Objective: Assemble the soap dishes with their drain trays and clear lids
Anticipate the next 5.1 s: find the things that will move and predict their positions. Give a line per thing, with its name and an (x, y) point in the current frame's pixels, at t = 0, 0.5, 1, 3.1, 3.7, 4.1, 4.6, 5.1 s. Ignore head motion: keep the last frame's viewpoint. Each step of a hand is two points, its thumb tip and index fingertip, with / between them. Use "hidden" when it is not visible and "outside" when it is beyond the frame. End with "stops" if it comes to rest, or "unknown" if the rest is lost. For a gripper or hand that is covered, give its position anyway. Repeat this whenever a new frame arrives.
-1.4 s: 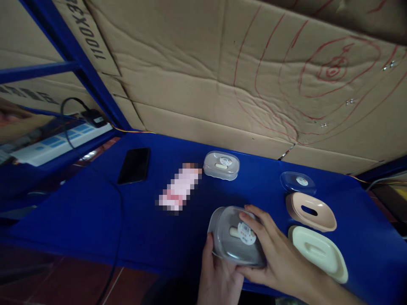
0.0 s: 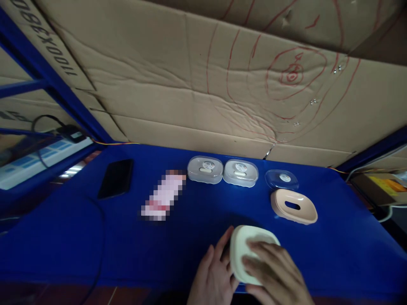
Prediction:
clear lid with sticker: (282, 180) (282, 180) (282, 180) (263, 201) (241, 217) (242, 219) (267, 201) (284, 178)
peach drain tray: (294, 206) (288, 204) (230, 233) hidden (238, 216) (238, 220) (266, 203) (284, 180)
cream soap dish base: (254, 253) (227, 237) (207, 240) hidden hidden hidden hidden hidden
left hand: (214, 249)/(227, 232) (203, 238)/(216, 222) (210, 238)/(224, 225) unknown
right hand: (253, 290)/(244, 262) (285, 219)/(280, 201) (234, 265)/(221, 242) (262, 224)/(260, 189) (237, 242)/(236, 211) (237, 252)/(237, 210) (270, 215)/(263, 194) (260, 189)/(256, 168)

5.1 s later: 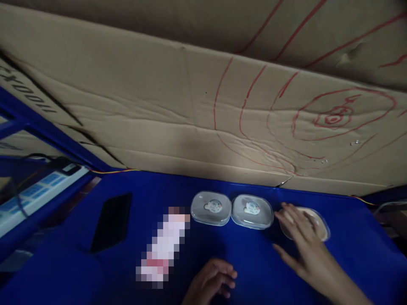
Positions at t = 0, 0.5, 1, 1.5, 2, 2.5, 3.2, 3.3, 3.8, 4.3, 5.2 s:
clear lid with sticker: (211, 207) (204, 209) (220, 268) (207, 303) (213, 212) (217, 210) stops
gray drain tray: (211, 209) (204, 212) (218, 271) outside (207, 304) (202, 295) (208, 248) (213, 247) stops
cream soap dish base: hidden hidden hidden hidden (209, 298) (209, 287) outside outside outside outside outside
clear lid with sticker: (252, 209) (252, 209) (252, 209) (252, 209) (252, 209) (252, 209) (252, 209) (252, 209) (253, 220) outside (258, 217)
gray drain tray: (252, 212) (252, 212) (252, 212) (252, 212) (252, 212) (252, 212) (252, 212) (252, 212) (252, 223) outside outside
left hand: (220, 271)/(228, 272) (210, 287)/(216, 276) (191, 273)/(207, 255) (167, 304)/(188, 274) (179, 304)/(194, 275) outside/(215, 284) outside/(164, 296) outside outside/(194, 292) outside/(229, 268) (223, 279)/(237, 260)
right hand: (278, 243)/(274, 217) (211, 227)/(202, 197) (233, 299)/(217, 248) outside/(203, 281) (213, 232)/(210, 201) outside/(196, 276) (214, 284)/(207, 245) (228, 295)/(215, 259) (264, 233)/(245, 203) outside/(243, 280) outside/(246, 303)

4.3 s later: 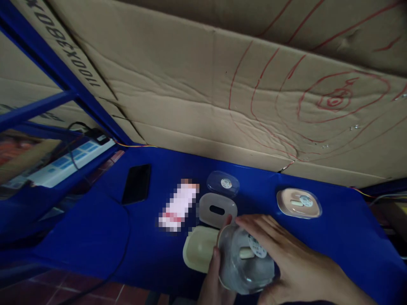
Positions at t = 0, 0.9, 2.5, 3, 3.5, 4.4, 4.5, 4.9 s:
clear lid with sticker: (248, 256) (256, 189) stops
gray drain tray: (245, 259) (248, 252) (258, 217) stops
clear lid with sticker: (300, 201) (300, 201) (297, 200) (276, 249) (287, 196) stops
peach drain tray: (299, 203) (299, 203) (296, 203) (276, 251) (263, 248) (300, 229) stops
cream soap dish base: hidden hidden hidden hidden (261, 246) (251, 261) (251, 262) (255, 266)
left hand: (214, 241)/(231, 222) (225, 230)/(237, 219) (245, 264)/(254, 261) (250, 236)/(266, 221) (233, 231)/(250, 228) (225, 240)/(244, 233) (223, 242)/(242, 234) (228, 246)/(246, 235)
right hand: (261, 299)/(243, 219) (255, 292)/(243, 242) (295, 217)/(294, 189) (290, 289)/(281, 217) (283, 211)/(285, 184) (301, 244)/(296, 216) (299, 242)/(293, 215) (303, 242)/(295, 216)

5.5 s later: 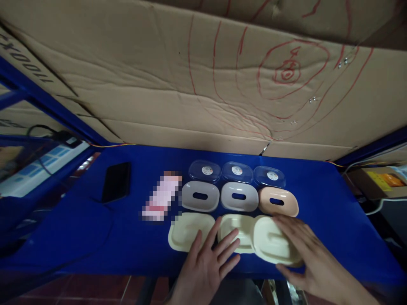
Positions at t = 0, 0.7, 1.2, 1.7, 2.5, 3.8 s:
clear lid with sticker: (205, 171) (205, 171) (198, 171) stops
gray drain tray: (200, 197) (200, 197) (200, 197) (200, 197) (200, 197) (197, 215)
cream soap dish base: (190, 232) (190, 232) (190, 232) (190, 232) (178, 244) (196, 215)
left hand: (203, 228)/(223, 217) (167, 241)/(191, 231) (148, 246)/(158, 242) (148, 242)/(157, 241) (146, 247)/(170, 232) (174, 218)/(186, 208)
right hand: (281, 259)/(274, 222) (252, 255)/(246, 225) (200, 175)/(200, 164) (189, 214)/(186, 193) (182, 236)/(176, 215) (191, 243)/(183, 229)

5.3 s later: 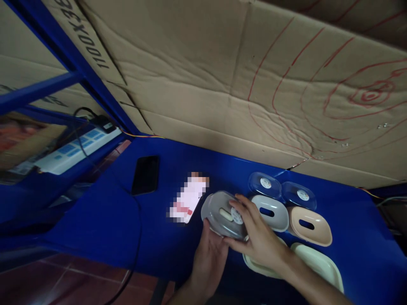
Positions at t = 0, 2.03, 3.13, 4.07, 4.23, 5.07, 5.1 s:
clear lid with sticker: (226, 213) (232, 173) stops
gray drain tray: (224, 217) (232, 175) stops
clear lid with sticker: (265, 185) (265, 185) (265, 185) (263, 184) (270, 195) (245, 224) (246, 224)
gray drain tray: (270, 213) (270, 211) (235, 223) (233, 226) (238, 225) (243, 226) (244, 226)
cream soap dish base: (264, 261) (242, 236) (241, 209) (244, 219) (250, 216) hidden hidden
left hand: (206, 216)/(218, 204) (202, 231)/(217, 215) (212, 221)/(226, 213) (211, 220)/(220, 210) (217, 220)/(224, 208) (224, 217)/(236, 207) (225, 217)/(237, 207)
right hand: (229, 234)/(230, 201) (272, 231)/(267, 216) (248, 247)/(230, 238) (264, 196)/(265, 176) (266, 210)/(270, 185) (252, 246)/(250, 215) (254, 244)/(252, 213)

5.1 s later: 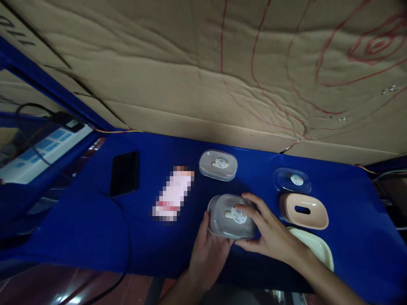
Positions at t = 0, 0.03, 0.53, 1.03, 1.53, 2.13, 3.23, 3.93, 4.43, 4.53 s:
clear lid with sticker: (233, 216) (234, 216) (256, 172) stops
gray drain tray: (231, 219) (232, 219) (255, 175) stops
clear lid with sticker: (293, 180) (293, 180) (293, 180) (293, 180) (293, 180) (293, 180) (278, 235) (246, 232) (299, 194) (298, 188)
peach drain tray: (305, 211) (305, 211) (305, 211) (305, 211) (305, 211) (250, 234) (244, 236) (243, 235) (298, 196) (297, 190)
cream soap dish base: (313, 250) (313, 250) (313, 250) (308, 251) (235, 240) (223, 234) (242, 232) hidden hidden hidden
left hand: (211, 211)/(224, 199) (212, 211)/(225, 199) (220, 219)/(233, 208) (213, 214)/(227, 201) (204, 224)/(230, 212) (212, 224)/(232, 211) (217, 222)/(230, 208) (222, 221)/(236, 206) (213, 218)/(223, 203) (211, 219)/(222, 204)
right hand: (241, 238)/(237, 207) (243, 235)/(239, 204) (260, 187)/(258, 162) (310, 282)/(296, 268) (269, 247)/(266, 223) (239, 250)/(239, 230) (277, 248)/(281, 219) (245, 258)/(244, 229) (299, 207)/(304, 187) (300, 199)/(302, 179)

